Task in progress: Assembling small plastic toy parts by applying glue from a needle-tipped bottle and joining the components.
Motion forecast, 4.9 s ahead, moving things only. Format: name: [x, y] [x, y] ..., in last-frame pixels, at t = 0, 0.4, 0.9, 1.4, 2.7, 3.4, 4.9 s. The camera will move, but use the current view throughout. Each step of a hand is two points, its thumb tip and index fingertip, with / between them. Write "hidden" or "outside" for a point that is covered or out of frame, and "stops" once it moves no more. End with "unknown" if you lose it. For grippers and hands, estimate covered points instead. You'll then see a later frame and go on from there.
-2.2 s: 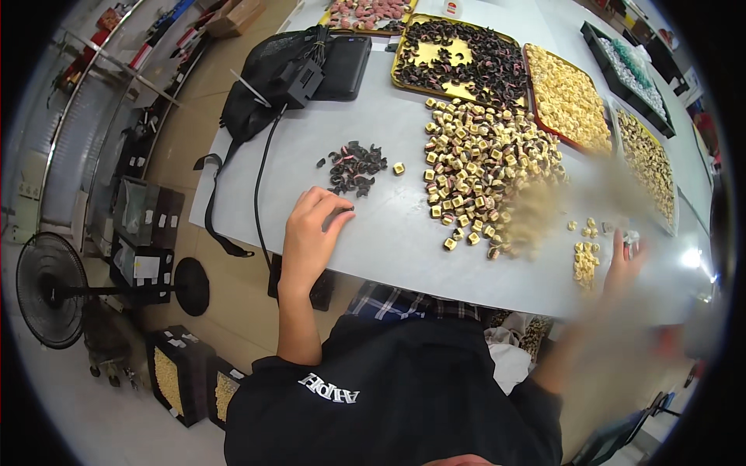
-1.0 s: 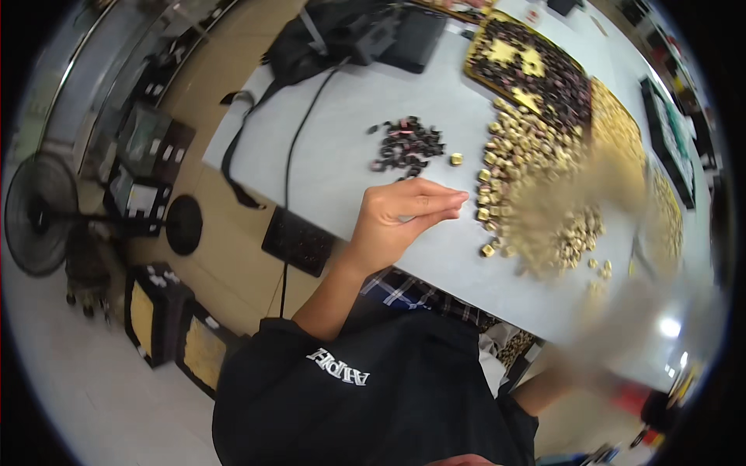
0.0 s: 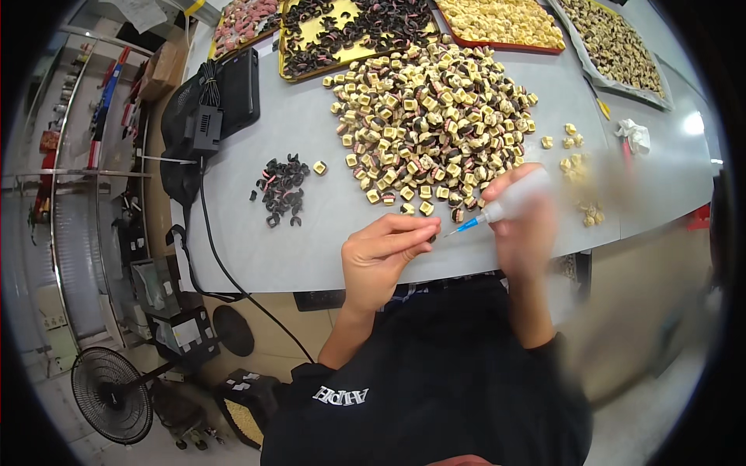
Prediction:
glue bottle with blue needle tip: [516, 196] [515, 203] [514, 211] [510, 214] [510, 214] [562, 199] [561, 197]
black C-shaped toy part: [432, 236] [430, 243] [438, 248] [440, 253] hidden [432, 253] [436, 251]
left hand: [429, 243]/[432, 232] [431, 251]/[427, 239] [441, 257]/[426, 226] [446, 263]/[429, 226] unknown
right hand: [545, 190]/[515, 173] [541, 198]/[514, 181] [543, 206]/[514, 186] [530, 208]/[508, 191] [530, 212]/[514, 192] [551, 201]/[574, 186] [584, 220]/[597, 215]

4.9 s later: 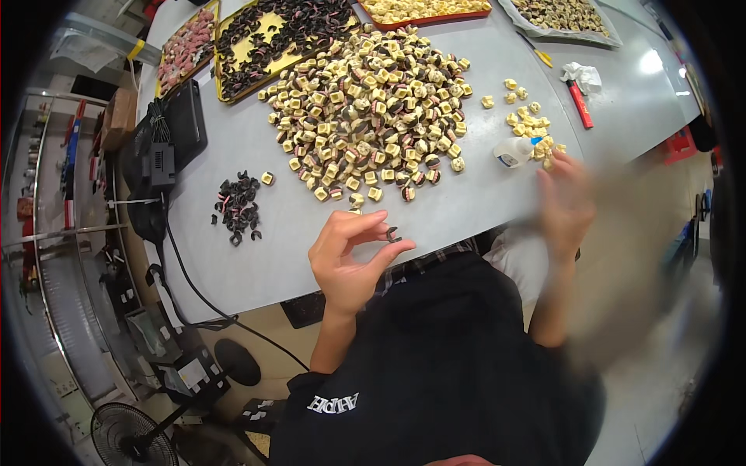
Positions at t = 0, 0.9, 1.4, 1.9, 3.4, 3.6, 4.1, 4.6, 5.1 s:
black C-shaped toy part: [393, 234] [397, 240] [404, 247] [410, 251] [421, 251] [399, 246] [343, 233] [292, 221] [292, 221]
cream plastic toy head: hidden [492, 220] [417, 244] [416, 249] [418, 253] [396, 248] [341, 233] [291, 219] [291, 219]
left hand: [407, 242]/[381, 213] [412, 248]/[388, 223] [415, 255]/[391, 232] [419, 260]/[402, 240] [414, 253]/[418, 236] [423, 259]/[420, 234] [347, 188]/[326, 162] [268, 242]/[253, 231] [267, 250]/[261, 240]
right hand: [545, 170]/[557, 162] [497, 231]/[496, 210] [425, 245]/[409, 233] [424, 250]/[407, 241] [420, 250]/[427, 215] [415, 248]/[419, 211] [470, 204]/[476, 185] [554, 162]/[574, 150] [523, 154]/[543, 129]

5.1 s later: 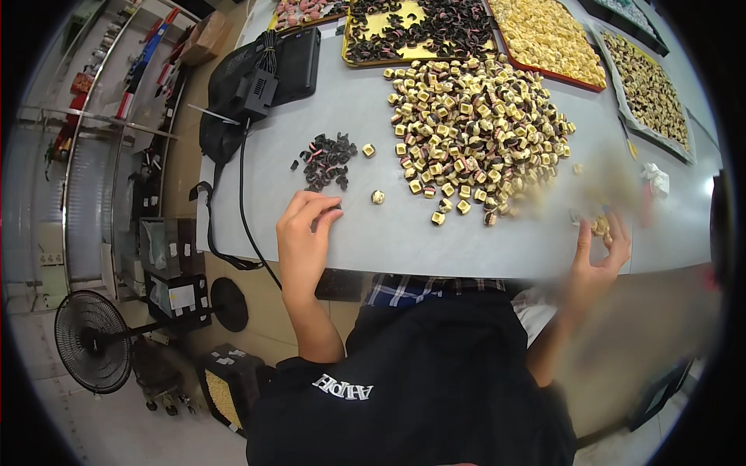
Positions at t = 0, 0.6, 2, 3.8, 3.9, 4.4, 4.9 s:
glue bottle with blue needle tip: [582, 219] [594, 238] [522, 228] [521, 227] [523, 227] [572, 232] [575, 227]
black C-shaped toy part: [337, 207] [385, 209] [441, 252] hidden [442, 253] [427, 242] [420, 236]
left hand: [336, 214]/[335, 202] [390, 215]/[386, 204] [451, 265]/[441, 244] unknown
right hand: [589, 224]/[613, 210] [597, 242]/[607, 221] [547, 225]/[524, 210] [543, 226]/[523, 213] [542, 226]/[524, 212] [558, 236]/[585, 223] [606, 249]/[626, 245]

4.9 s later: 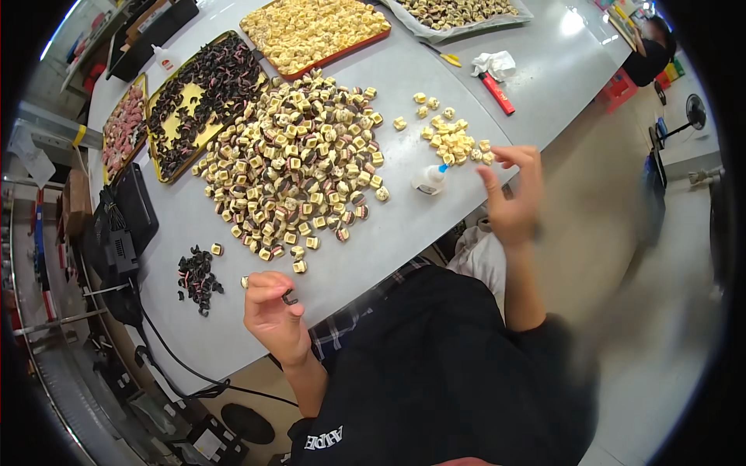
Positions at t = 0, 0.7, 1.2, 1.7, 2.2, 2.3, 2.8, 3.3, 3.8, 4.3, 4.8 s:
black C-shaped toy part: [289, 297] [294, 306] [313, 304] [328, 294] [337, 254] [349, 242] [335, 291] [335, 299] hidden hidden hidden
cream plastic toy head: [487, 157] [506, 192] [324, 299] [334, 294] [343, 258] [352, 246] [338, 296] [337, 301] hidden hidden hidden
left hand: [305, 308]/[282, 291] [310, 313]/[288, 296] [334, 314]/[310, 301] [346, 304]/[322, 282] [321, 301]/[288, 274] [320, 299]/[293, 273] [341, 300]/[319, 282] [336, 299]/[329, 290] [261, 290]/[241, 275] [210, 268]/[196, 253] [209, 261]/[201, 252]
right hand: [481, 170]/[498, 152] [504, 195]/[507, 183] [330, 302]/[320, 280] [339, 294]/[326, 275] [346, 264]/[321, 246] [360, 249]/[334, 231] [341, 293]/[319, 255] [338, 303]/[331, 263] [348, 227]/[349, 213] [504, 189]/[511, 178] [495, 173]/[498, 160]

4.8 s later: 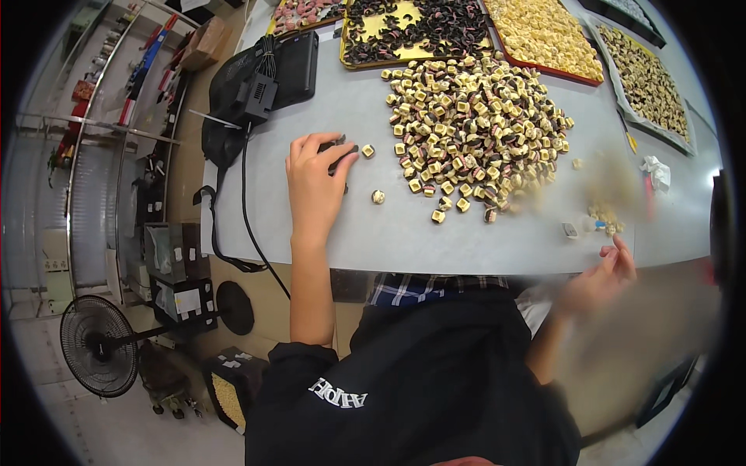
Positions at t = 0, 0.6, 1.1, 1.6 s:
glue bottle with blue needle tip: [578, 228] [578, 228] [575, 232] [563, 220]
black C-shaped toy part with pink stripe: [353, 150] [388, 182] [424, 227] [475, 232]
left hand: [352, 156]/[349, 144] [386, 192]/[379, 185] [414, 221]/[423, 218] [477, 244]/[482, 224]
right hand: [614, 258]/[623, 250] [570, 236]/[603, 216] [570, 237]/[583, 218] [576, 222]/[565, 201]

